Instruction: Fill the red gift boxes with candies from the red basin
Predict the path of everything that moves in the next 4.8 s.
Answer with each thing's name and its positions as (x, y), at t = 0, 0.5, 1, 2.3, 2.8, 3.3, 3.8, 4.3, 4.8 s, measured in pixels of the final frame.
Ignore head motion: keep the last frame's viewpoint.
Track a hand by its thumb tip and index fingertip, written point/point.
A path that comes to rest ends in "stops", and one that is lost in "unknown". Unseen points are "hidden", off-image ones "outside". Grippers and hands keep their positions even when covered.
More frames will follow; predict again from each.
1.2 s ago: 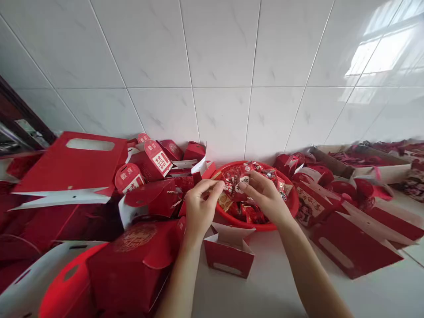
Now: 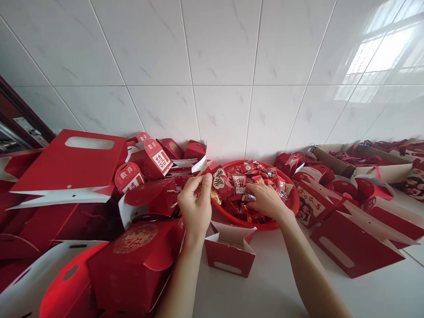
right hand: (251, 201)/(247, 196) (250, 184)/(248, 189) (252, 179)/(253, 182) (243, 198)/(232, 188) (239, 181)/(233, 183) (245, 176)/(243, 174) (248, 188)/(237, 182) (237, 201)/(234, 205) (243, 183)/(243, 186)

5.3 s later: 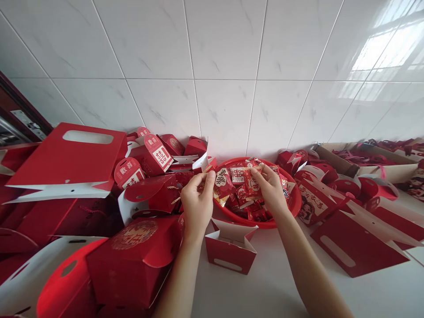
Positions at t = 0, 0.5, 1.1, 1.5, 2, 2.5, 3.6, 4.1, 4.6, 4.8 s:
red and yellow snack packet: (209, 167) (210, 168) (212, 168) (212, 168) (210, 168) (211, 169) (224, 182) (240, 183) (232, 217) (233, 222)
red candy packet with gold edges: (252, 179) (254, 175) (241, 188) (243, 187) (242, 189) (236, 194) (257, 185) (270, 187) (260, 218) (253, 222)
left hand: (214, 172)/(217, 178) (216, 175)/(218, 179) (219, 174)/(221, 177) (217, 174)/(219, 177) (215, 173)/(216, 175) (216, 175)/(219, 171) (222, 178)/(215, 160) (220, 196)/(225, 197) (225, 228)/(232, 227) (227, 235)/(235, 222)
right hand: (250, 167)/(253, 175) (254, 168)/(253, 168) (238, 179)/(234, 180) (241, 175)/(238, 177) (241, 176)/(242, 180) (234, 183)/(229, 188) (258, 175)/(254, 179) (269, 177)/(266, 176) (255, 217)/(247, 219) (248, 224)/(239, 229)

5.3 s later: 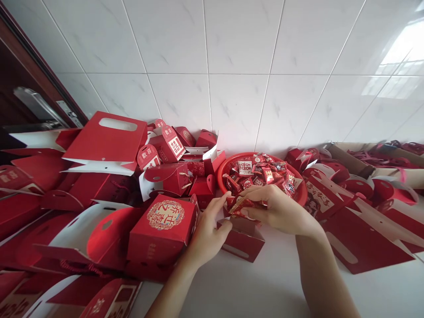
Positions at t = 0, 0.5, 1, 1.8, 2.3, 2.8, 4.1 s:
red gift box with window: (242, 238) (245, 237) (244, 237) (244, 233) (245, 233) (244, 230) (242, 235)
left hand: (226, 221)/(232, 195) (227, 217)/(238, 208) (227, 217)/(235, 212) (229, 216)/(235, 213) (230, 211)/(235, 211) (228, 211)/(236, 198) (226, 210)/(235, 198)
right hand: (241, 209)/(240, 221) (245, 210)/(235, 214) (248, 210)/(243, 221) (245, 204)/(236, 209) (240, 208)/(234, 215) (259, 200)/(248, 203) (246, 207)/(237, 196)

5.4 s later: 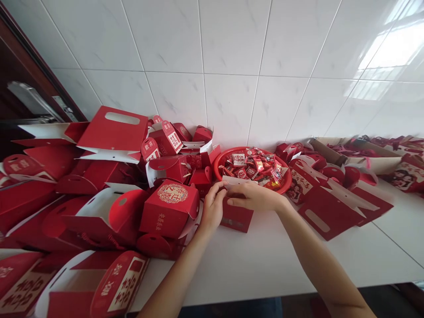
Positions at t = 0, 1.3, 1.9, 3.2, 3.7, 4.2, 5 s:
red gift box with window: (237, 210) (244, 213) (244, 213) (243, 218) (251, 223) (309, 222) (418, 221)
left hand: (224, 189)/(230, 185) (233, 188)/(235, 186) (237, 200)/(236, 193) (237, 204)/(236, 200) (239, 206)/(243, 207) (242, 209)/(245, 211) (245, 212)/(247, 215)
right hand: (228, 203)/(228, 207) (258, 189)/(253, 187) (259, 200)/(254, 190) (258, 208)/(253, 208) (270, 219)/(260, 215) unknown

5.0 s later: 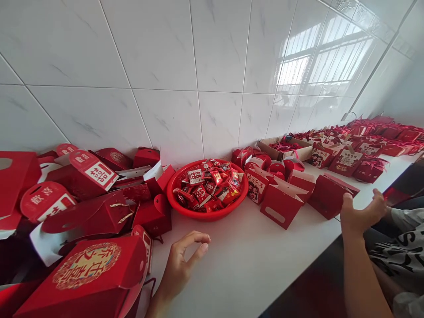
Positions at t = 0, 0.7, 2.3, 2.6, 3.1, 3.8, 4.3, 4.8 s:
red gift box with gold cord handle: (301, 185) (296, 190) (222, 254) (225, 246) (228, 243) (218, 249) stops
right hand: (341, 192)/(358, 190) (299, 187)/(295, 184) (250, 271)/(235, 281) (241, 261)/(231, 265) (241, 250)/(236, 237) (228, 238)/(226, 241) (213, 191)/(214, 187) (207, 185)/(202, 182)

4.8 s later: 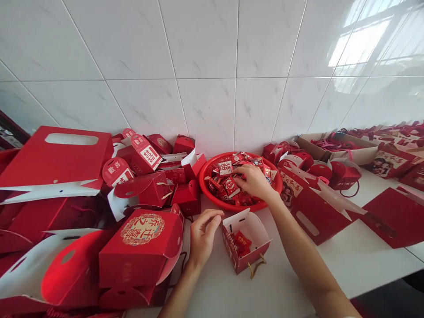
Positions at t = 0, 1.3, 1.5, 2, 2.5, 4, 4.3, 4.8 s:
red gift box with gold cord handle: (244, 240) (244, 240) (244, 240) (247, 240) (245, 239) (243, 246) (242, 249) (247, 245)
red candy packet with yellow print: hidden (243, 196) (240, 188) (258, 176) (274, 159) (240, 242) (239, 251) (242, 244)
left hand: (219, 215)/(224, 217) (229, 203)/(223, 189) (228, 192)/(224, 186) (235, 212)/(235, 213) (227, 229)/(240, 217) (221, 240)/(240, 215) (222, 239)/(239, 215) (224, 237)/(239, 215)
right hand: (238, 176)/(233, 173) (234, 183)/(243, 187) (233, 191)/(232, 178) (254, 176)/(252, 165) (276, 161)/(280, 153) (248, 225)/(245, 236) (244, 240)/(239, 255) (241, 232)/(236, 237)

